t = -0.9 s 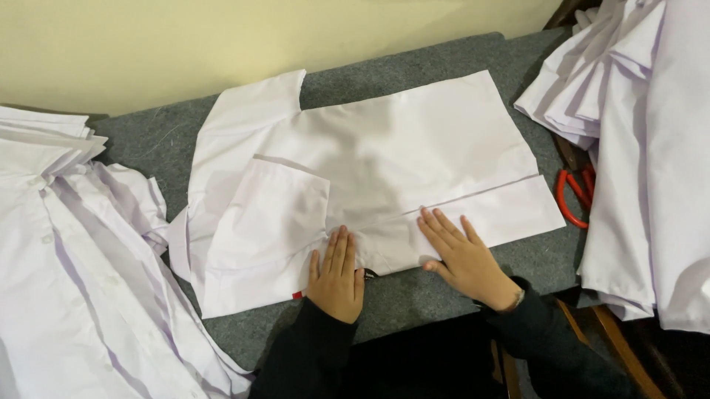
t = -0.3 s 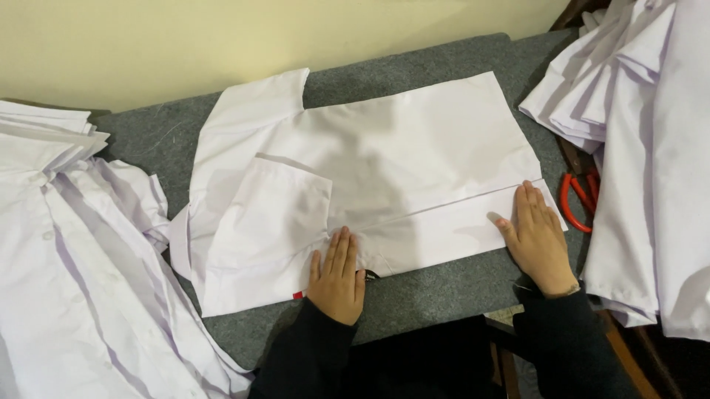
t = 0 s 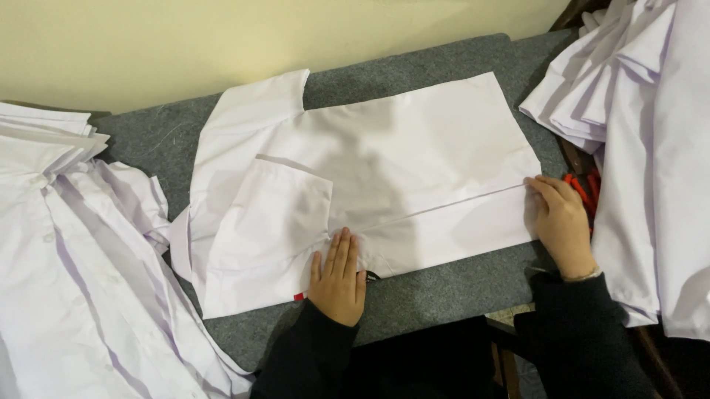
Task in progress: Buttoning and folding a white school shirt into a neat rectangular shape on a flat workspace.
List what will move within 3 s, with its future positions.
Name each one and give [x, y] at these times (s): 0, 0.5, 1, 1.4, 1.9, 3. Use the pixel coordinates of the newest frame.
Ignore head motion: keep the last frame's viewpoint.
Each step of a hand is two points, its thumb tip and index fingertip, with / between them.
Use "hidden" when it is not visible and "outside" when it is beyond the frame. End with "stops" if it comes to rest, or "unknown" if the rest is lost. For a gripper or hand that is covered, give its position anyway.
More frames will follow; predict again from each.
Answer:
right hand: [535, 194]/[529, 181] [540, 185]/[540, 182] [535, 198]/[531, 189] [518, 211]/[518, 191] [540, 203]/[561, 172] [590, 194]/[584, 190]

